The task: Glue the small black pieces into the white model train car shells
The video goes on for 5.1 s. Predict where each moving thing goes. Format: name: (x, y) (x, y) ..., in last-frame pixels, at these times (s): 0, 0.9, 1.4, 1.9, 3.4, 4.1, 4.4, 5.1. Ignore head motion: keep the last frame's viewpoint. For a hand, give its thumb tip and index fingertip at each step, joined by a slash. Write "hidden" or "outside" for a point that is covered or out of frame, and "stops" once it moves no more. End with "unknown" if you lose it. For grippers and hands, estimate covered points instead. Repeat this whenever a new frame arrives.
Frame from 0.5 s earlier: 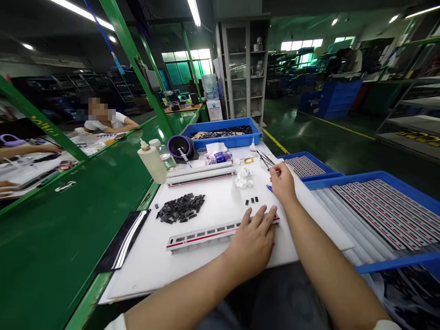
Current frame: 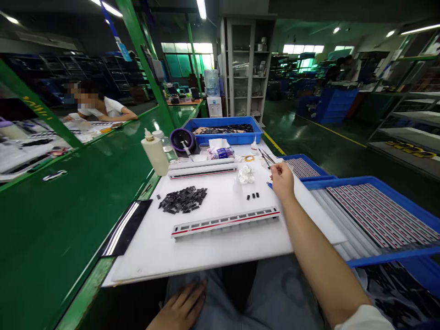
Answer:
white train car shell with red stripe: (225, 223) (238, 222) (238, 220) (234, 219) (249, 218) stops
small white glue bottle: (238, 189) (238, 189) (238, 189) hidden (196, 211) stops
left hand: outside/(210, 303) (179, 241)/(182, 217) (177, 241)/(183, 240) (184, 235)/(184, 236) (199, 225)/(195, 220) (198, 224)/(193, 224) stops
right hand: (273, 167)/(273, 168) (184, 236)/(178, 241) (225, 213)/(222, 211) (235, 189)/(236, 184) (182, 211)/(189, 220) stops

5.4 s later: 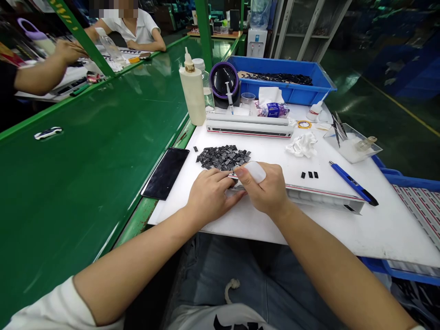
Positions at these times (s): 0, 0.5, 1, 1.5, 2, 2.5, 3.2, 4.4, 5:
white train car shell with red stripe: (291, 193) (292, 193) (293, 193) (284, 189) (280, 187) (277, 185) (278, 187) (284, 191) (280, 187)
small white glue bottle: (252, 172) (253, 172) (254, 171) (396, 117) (302, 149) (298, 154) stops
right hand: (236, 169)/(243, 184) (239, 168)/(247, 186) (235, 171)/(244, 185) (418, 117)/(423, 101) (306, 155)/(303, 144) (379, 126)/(385, 126) (389, 124)/(390, 128) (286, 198)/(285, 196) (431, 115)/(422, 120)

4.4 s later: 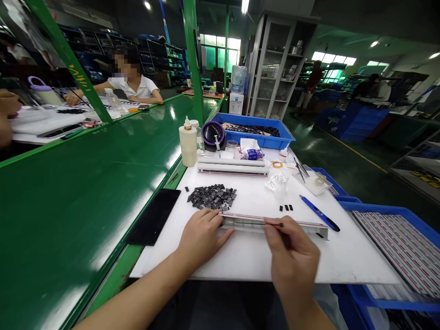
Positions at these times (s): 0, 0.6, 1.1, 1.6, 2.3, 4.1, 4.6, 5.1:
white train car shell with red stripe: (269, 225) (266, 222) (266, 222) (260, 222) (260, 226) hidden (218, 234) (222, 234)
left hand: (231, 228)/(222, 227) (229, 224)/(221, 224) (231, 225)/(219, 225) (228, 223)/(220, 225) (221, 228)/(218, 228) unknown
right hand: (267, 231)/(266, 229) (352, 164)/(350, 165) (335, 181)/(335, 178) (298, 234)/(297, 219) (297, 238)/(297, 220) unknown

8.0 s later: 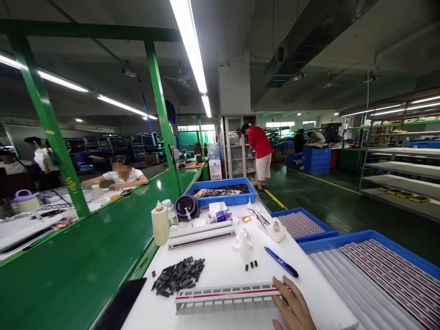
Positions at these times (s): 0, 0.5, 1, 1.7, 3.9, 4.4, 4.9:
white train car shell with red stripe: (228, 296) (216, 298) (224, 297) (201, 309) hidden hidden (192, 312)
right hand: (285, 315)/(271, 301) (262, 315)/(253, 295) (269, 309)/(260, 301) outside outside outside outside

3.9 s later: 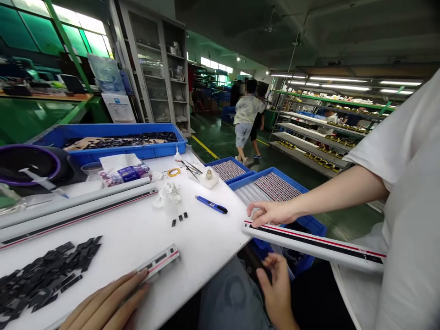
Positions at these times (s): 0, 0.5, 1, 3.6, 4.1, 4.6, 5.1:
white train car shell with black window band: (313, 245) (313, 243) (300, 251) outside outside outside outside
small black piece: (174, 223) (174, 223) (174, 223) outside hidden hidden hidden
right hand: (258, 267)/(265, 254) (299, 235)/(299, 225) (296, 252)/(300, 245) outside unknown

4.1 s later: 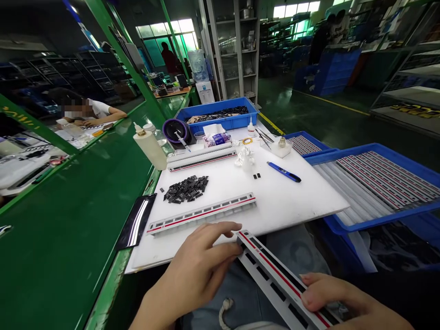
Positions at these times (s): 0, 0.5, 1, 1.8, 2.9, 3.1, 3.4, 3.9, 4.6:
small white glue bottle: (248, 166) (248, 166) (248, 166) (281, 234) (208, 236) stops
white train car shell with black window band: (283, 284) (265, 268) (239, 262) (253, 241) (252, 253) stops
left hand: (224, 255)/(241, 255) (226, 252)/(232, 251) (178, 255)/(185, 253) (193, 253)/(190, 255) (195, 261)/(193, 255) stops

